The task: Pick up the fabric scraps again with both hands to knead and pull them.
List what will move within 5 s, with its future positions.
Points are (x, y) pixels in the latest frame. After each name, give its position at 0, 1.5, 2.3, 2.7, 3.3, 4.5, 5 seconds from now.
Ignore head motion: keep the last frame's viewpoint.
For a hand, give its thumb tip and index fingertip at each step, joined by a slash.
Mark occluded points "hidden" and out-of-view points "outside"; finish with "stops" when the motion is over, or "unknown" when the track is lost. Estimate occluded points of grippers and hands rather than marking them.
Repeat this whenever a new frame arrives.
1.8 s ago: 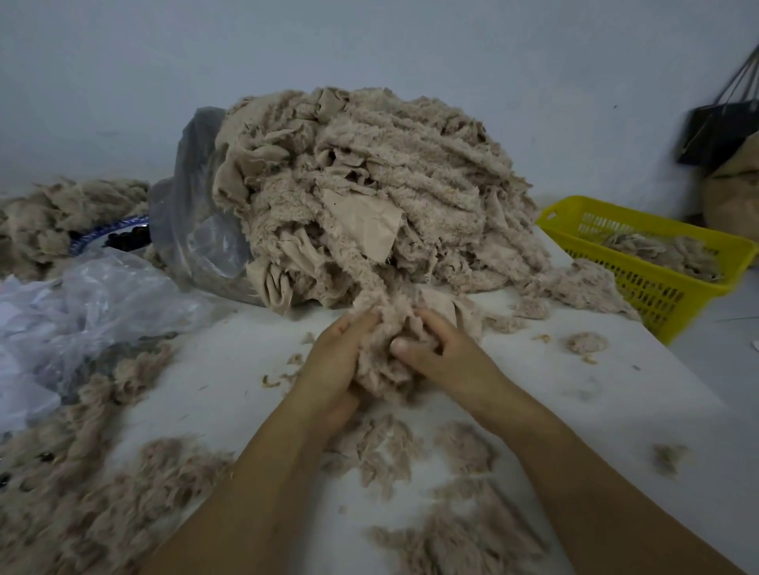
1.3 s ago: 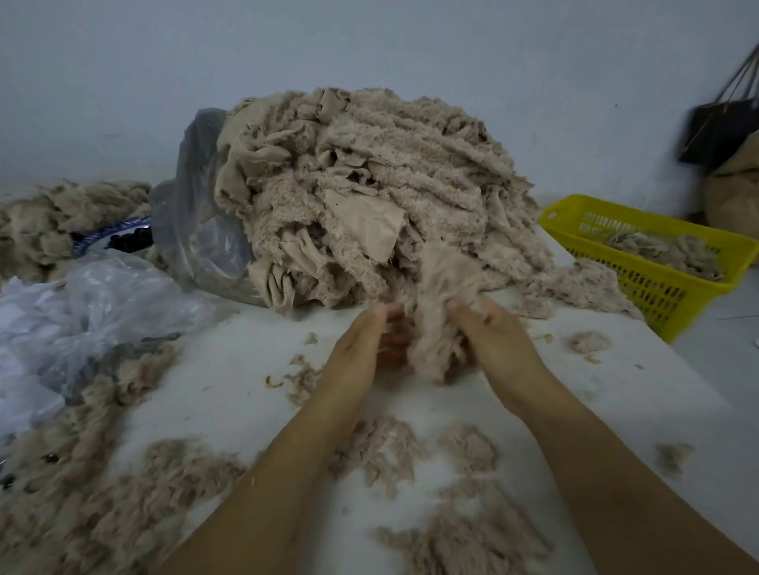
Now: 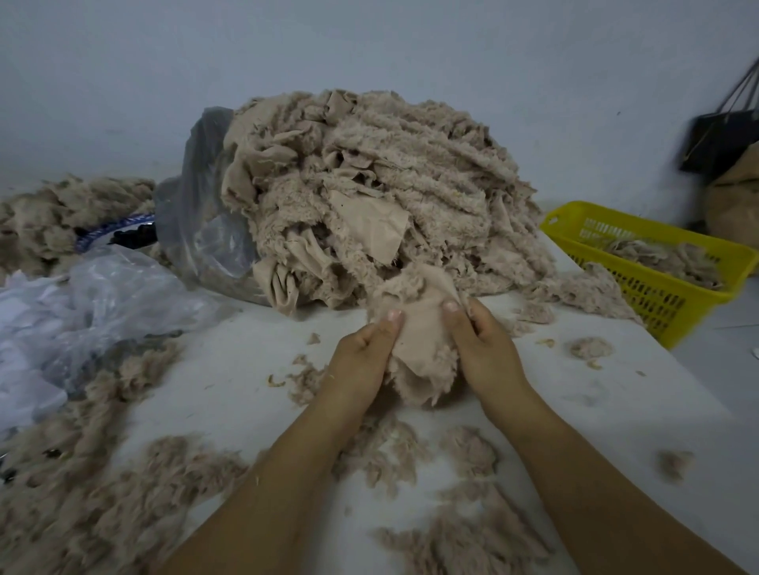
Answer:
frayed beige fabric scrap: (420, 332) (386, 330) (421, 331) (374, 321) (384, 338) (409, 359) (386, 329)
left hand: (402, 308)/(419, 340) (377, 292)/(395, 300) (412, 330)/(426, 321) (367, 308)/(387, 310) (403, 323)/(416, 330) (430, 341)/(439, 344) (407, 316)/(406, 327)
right hand: (447, 300)/(436, 316) (445, 290)/(415, 312) (440, 308)/(420, 315) (445, 293)/(436, 273) (421, 323)/(415, 339) (427, 304)/(414, 342) (412, 313)/(410, 328)

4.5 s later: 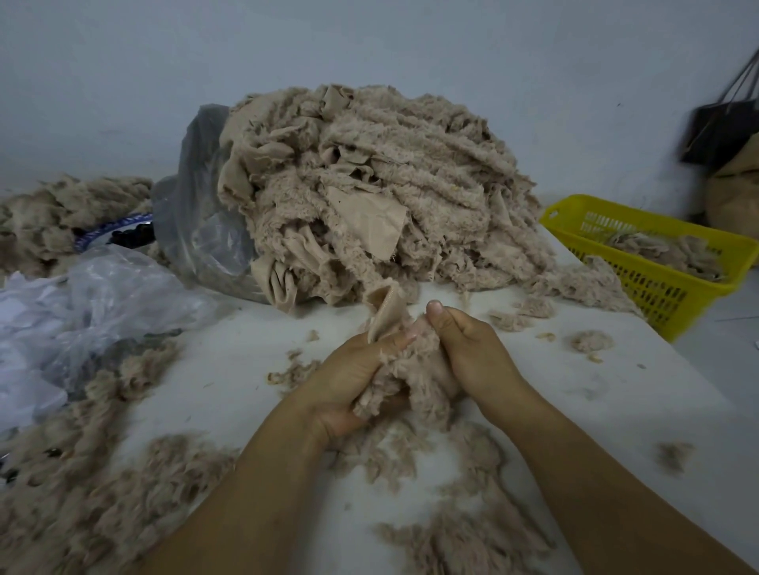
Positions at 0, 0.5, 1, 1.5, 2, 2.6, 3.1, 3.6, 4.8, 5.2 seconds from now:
frayed beige fabric scrap: (408, 356) (384, 326) (351, 312) (386, 329) (641, 260) hidden hidden hidden hidden hidden
small beige fabric scrap: hidden hidden hidden hidden (364, 272) (444, 299) (426, 339) (418, 334) (372, 313) (421, 323)
left hand: (428, 337)/(438, 340) (406, 313)/(405, 323) (350, 294)/(367, 295) (395, 307)/(416, 317) (367, 300)/(373, 297) (470, 327)/(466, 337) (418, 299)/(433, 317) (376, 301)/(393, 303) (344, 317)/(345, 311) (424, 326)/(429, 291)
right hand: (425, 301)/(413, 338) (410, 309)/(408, 324) (496, 295)/(498, 321) (363, 361)/(363, 340) (508, 277)/(479, 291) (457, 286)/(424, 314) (378, 368)/(381, 384) (443, 298)/(422, 310) (428, 318)/(430, 331) (419, 312)/(410, 330)

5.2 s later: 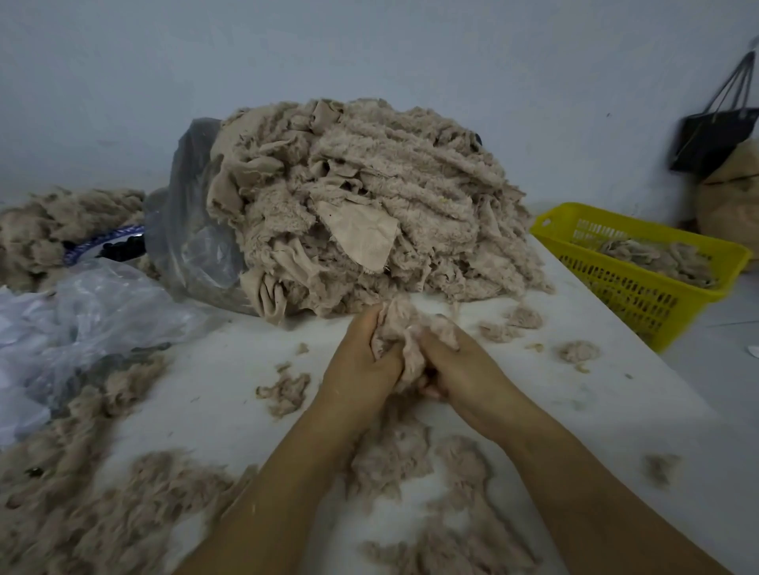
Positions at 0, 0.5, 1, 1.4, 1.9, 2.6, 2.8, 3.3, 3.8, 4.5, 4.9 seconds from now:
small beige fabric scrap: (408, 334) (633, 303) hidden hidden hidden hidden hidden hidden hidden hidden hidden
beige fabric strip: hidden (299, 271) (376, 318) (392, 332) (382, 342) (412, 350) (404, 333) (396, 358) (462, 395) (360, 326) (411, 351)
left hand: (411, 337)/(415, 303) (328, 296)/(326, 288) (412, 342)/(433, 366) (402, 332)/(401, 377) (374, 311)/(384, 325) (413, 334)/(425, 354) (368, 310)/(396, 312) (427, 357)/(431, 360) (449, 399)/(434, 426) (302, 295)/(309, 291) (412, 349)/(418, 355)
right hand: (405, 324)/(397, 342) (461, 293)/(435, 307) (427, 305)/(404, 328) (425, 317)/(425, 336) (414, 331)/(418, 349) (428, 303)/(411, 317) (453, 296)/(445, 334) (432, 297)/(412, 327) (466, 311)/(469, 314) (450, 334)/(435, 333) (455, 334)/(431, 320)

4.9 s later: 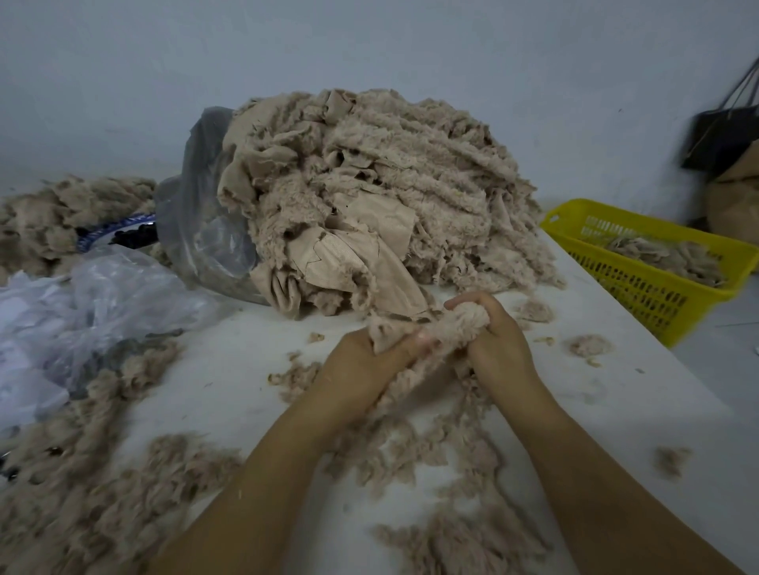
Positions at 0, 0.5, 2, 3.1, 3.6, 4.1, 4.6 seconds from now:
beige fabric strip: (425, 341) (288, 320) hidden hidden hidden hidden hidden
long beige fabric scrap: (382, 279) (382, 279) (395, 303) (376, 278) (399, 298) (433, 292) (387, 329)
left hand: (427, 338)/(432, 345) (301, 287)/(295, 309) (416, 325)/(418, 309) (391, 311)/(412, 318) (423, 344)/(441, 365) (300, 297)/(309, 296) (378, 304)/(404, 302)
right hand: (467, 325)/(443, 312) (508, 309)/(485, 308) (411, 336)/(402, 321) (450, 303)/(444, 306) (435, 304)/(438, 335) (476, 290)/(478, 323) (433, 295)/(424, 302)

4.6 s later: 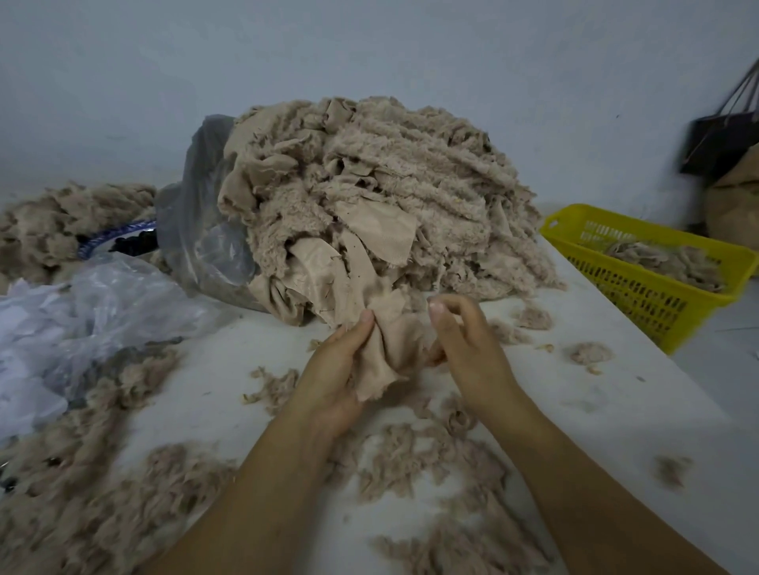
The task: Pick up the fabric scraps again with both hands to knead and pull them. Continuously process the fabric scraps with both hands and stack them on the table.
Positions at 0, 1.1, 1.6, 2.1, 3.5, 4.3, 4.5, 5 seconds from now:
long beige fabric scrap: (387, 338) (428, 363) (373, 358) (427, 357) (377, 355) (426, 349) (423, 355) (428, 359)
left hand: (378, 313)/(404, 310) (427, 347)/(439, 371) (358, 304)/(376, 299) (436, 345)/(431, 371) (375, 313)/(389, 312) (395, 318)/(416, 330) (379, 317)/(398, 313) (329, 292)/(345, 282)
right hand: (432, 304)/(424, 311) (442, 307)/(419, 322) (378, 367)/(417, 394) (436, 306)/(419, 332) (373, 367)/(410, 394) (453, 299)/(425, 313) (456, 297)/(423, 315) (446, 302)/(420, 316)

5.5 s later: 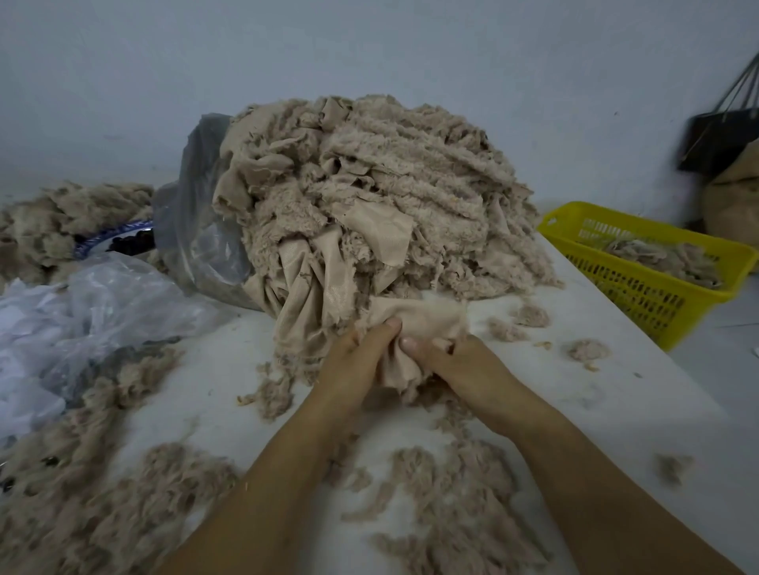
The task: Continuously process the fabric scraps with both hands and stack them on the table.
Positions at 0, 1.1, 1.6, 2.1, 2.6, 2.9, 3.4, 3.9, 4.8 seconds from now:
wide beige fabric scrap: (311, 306) (379, 330) (407, 347) (424, 335) (413, 326) (442, 329) (464, 329) (419, 328) (402, 327)
left hand: (402, 318)/(411, 332) (435, 362)/(456, 382) (384, 321)/(392, 315) (361, 305)/(368, 334) (409, 334)/(414, 356) (387, 351)/(380, 338) (365, 334)/(346, 360) (420, 318)/(403, 352) (372, 311)/(400, 305)
right hand: (402, 334)/(392, 329) (415, 316)/(427, 342) (429, 310)/(409, 323) (462, 304)/(450, 314) (428, 307)/(402, 314) (469, 289)/(440, 300) (506, 291)/(481, 296) (434, 295)/(417, 312) (432, 298)/(411, 326)

